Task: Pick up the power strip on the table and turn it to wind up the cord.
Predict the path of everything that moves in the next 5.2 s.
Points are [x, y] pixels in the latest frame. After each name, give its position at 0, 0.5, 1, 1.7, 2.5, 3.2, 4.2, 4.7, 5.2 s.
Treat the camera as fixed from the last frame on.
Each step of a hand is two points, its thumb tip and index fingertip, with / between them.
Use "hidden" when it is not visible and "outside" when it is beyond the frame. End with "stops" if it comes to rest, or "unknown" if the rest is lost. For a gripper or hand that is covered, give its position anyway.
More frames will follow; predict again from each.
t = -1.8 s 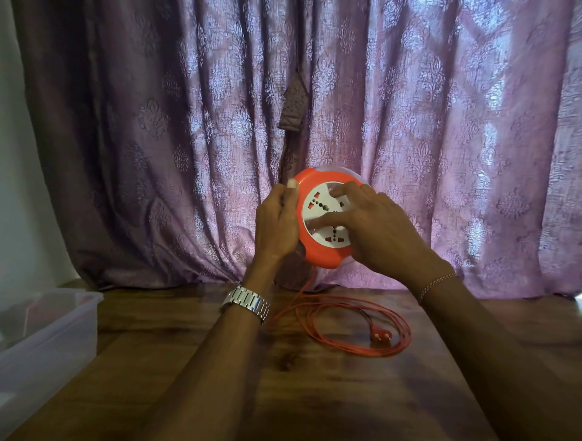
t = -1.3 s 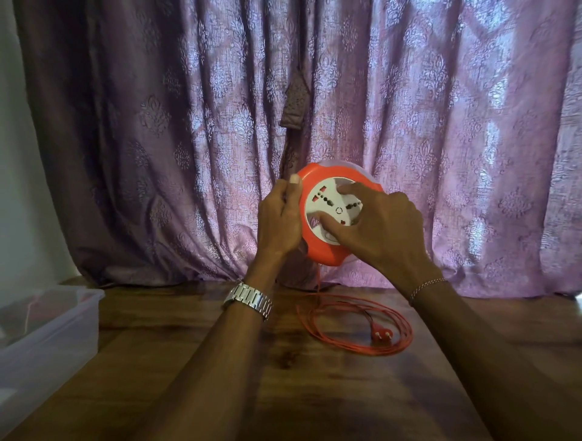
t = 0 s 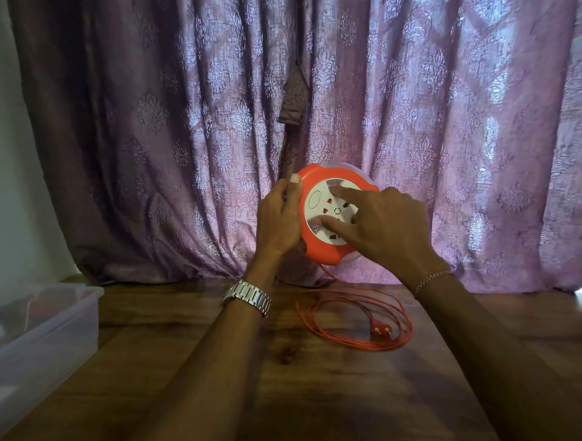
right hand: [314, 220]/[332, 183] [348, 236]/[312, 223] [320, 227]/[323, 184] [324, 207]/[346, 187] [316, 210]/[343, 183] [346, 240]/[311, 207] [337, 222]/[331, 202] [332, 230]/[320, 195] [322, 203]/[351, 188]

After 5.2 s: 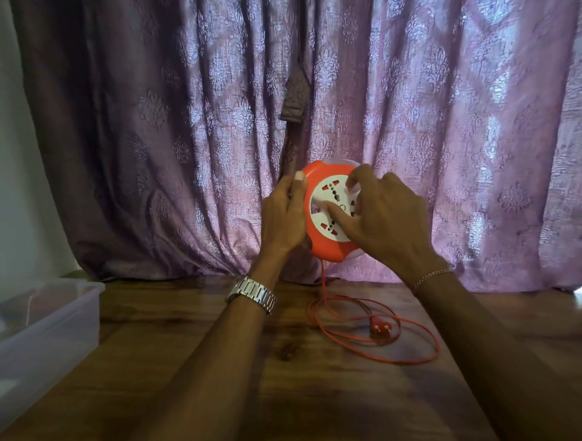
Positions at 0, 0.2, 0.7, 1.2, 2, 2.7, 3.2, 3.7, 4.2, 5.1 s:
orange round power strip reel: [343, 209] [335, 208] [343, 209] [348, 210] [344, 210] [337, 206] [341, 210] [339, 208] [331, 205] [345, 208]
left hand: [302, 170]/[309, 194] [295, 170]/[302, 195] [303, 170]/[307, 196] [308, 170]/[311, 198] [303, 170]/[310, 198] [296, 168]/[303, 194] [301, 169]/[307, 196] [298, 169]/[302, 198] [289, 170]/[297, 196] [306, 168]/[308, 195]
right hand: [324, 200]/[353, 186] [343, 225]/[317, 200] [325, 223]/[328, 182] [324, 201]/[365, 191] [336, 228]/[321, 191] [341, 212]/[323, 192] [338, 229]/[316, 193] [315, 211]/[338, 178] [353, 224]/[312, 212] [318, 209]/[346, 180]

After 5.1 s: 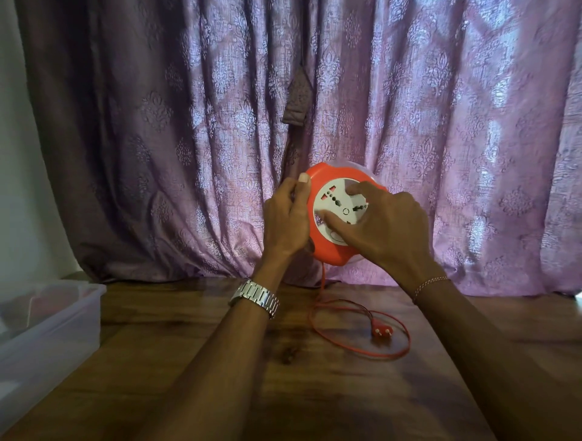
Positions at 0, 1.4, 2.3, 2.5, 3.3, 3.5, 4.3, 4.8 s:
right hand: [320, 212]/[348, 183] [325, 207]/[361, 189] [322, 210]/[351, 182] [324, 206]/[359, 188] [325, 224]/[331, 184] [319, 210]/[346, 181] [342, 229]/[317, 212] [319, 218]/[342, 187]

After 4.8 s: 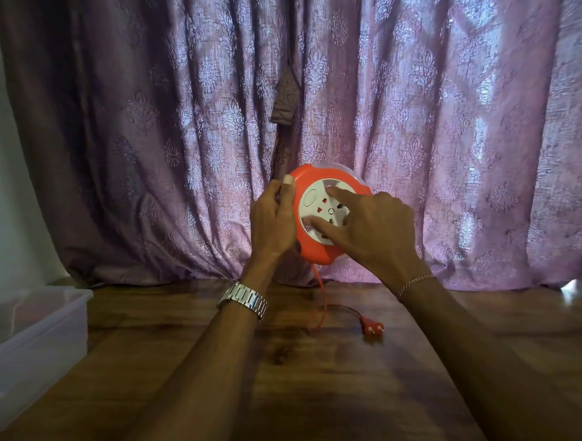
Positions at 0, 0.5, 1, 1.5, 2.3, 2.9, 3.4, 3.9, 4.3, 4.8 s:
right hand: [307, 217]/[331, 185] [343, 238]/[305, 217] [313, 216]/[327, 177] [326, 214]/[318, 192] [310, 206]/[342, 185] [335, 235]/[299, 206] [308, 224]/[324, 183] [308, 218]/[332, 185] [342, 231]/[307, 219] [318, 251]/[305, 218]

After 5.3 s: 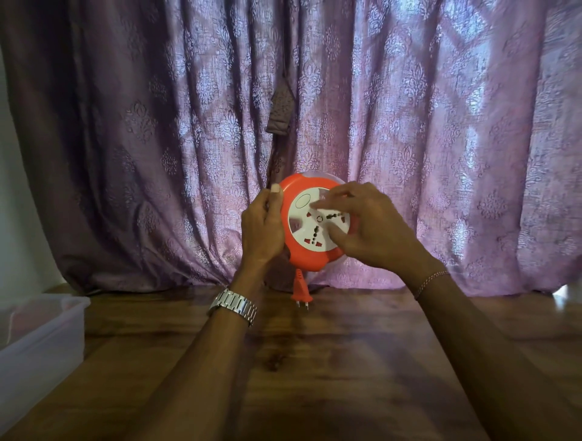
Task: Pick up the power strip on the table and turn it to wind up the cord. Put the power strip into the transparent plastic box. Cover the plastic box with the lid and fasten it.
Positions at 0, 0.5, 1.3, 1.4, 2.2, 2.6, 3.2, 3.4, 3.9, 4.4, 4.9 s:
orange round power strip reel: [319, 220] [318, 220] [195, 264] [169, 267] [187, 245] [296, 236] [310, 314] [304, 322] [299, 345] [301, 347] [297, 344]
transparent plastic box: [35, 353] [35, 353] outside outside [153, 370] [301, 365] [321, 369] [319, 368] [319, 364] stops
left hand: [279, 182]/[287, 207] [266, 185]/[285, 208] [74, 284]/[59, 290] [39, 315]/[5, 307] [160, 377]/[138, 388] [279, 377]/[275, 374] [307, 375]/[276, 371] [306, 374]/[274, 372] [304, 371]/[257, 364] [307, 372]/[266, 363] [216, 320]/[202, 292]
right hand: [327, 224]/[314, 204] [321, 221]/[328, 208] [185, 273]/[207, 250] [159, 277]/[183, 252] [181, 246]/[193, 229] [301, 236]/[300, 222] [316, 309]/[310, 307] [310, 320]/[300, 316] [310, 345]/[307, 342] [308, 346]/[308, 347] [207, 292]/[233, 266]

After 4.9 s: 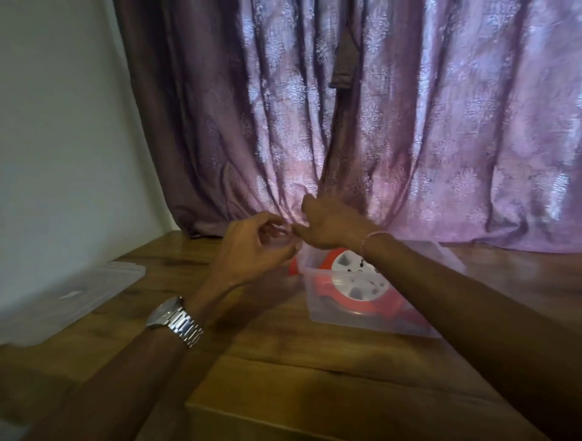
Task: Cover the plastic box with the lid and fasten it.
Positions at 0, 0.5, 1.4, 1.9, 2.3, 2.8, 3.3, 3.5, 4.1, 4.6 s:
transparent plastic lid: [65, 298] [65, 298] [69, 288] [141, 236] [250, 200] [368, 227] [377, 252] stops
left hand: [299, 245]/[286, 226] [98, 285]/[68, 272] [13, 321]/outside [69, 259]/[68, 254] [164, 206]/[204, 205] [303, 220]/[313, 222] [311, 241]/[318, 243] [313, 242]/[321, 245] [318, 246]/[326, 249] [319, 244]/[301, 255]
right hand: [290, 228]/[307, 210] [147, 266]/[158, 250] [119, 272]/[131, 254] [182, 229]/[197, 217] [338, 143]/[301, 186] [422, 220]/[423, 195] [437, 237]/[431, 225] [447, 241]/[443, 242] [436, 241]/[429, 252] [443, 248]/[445, 278]

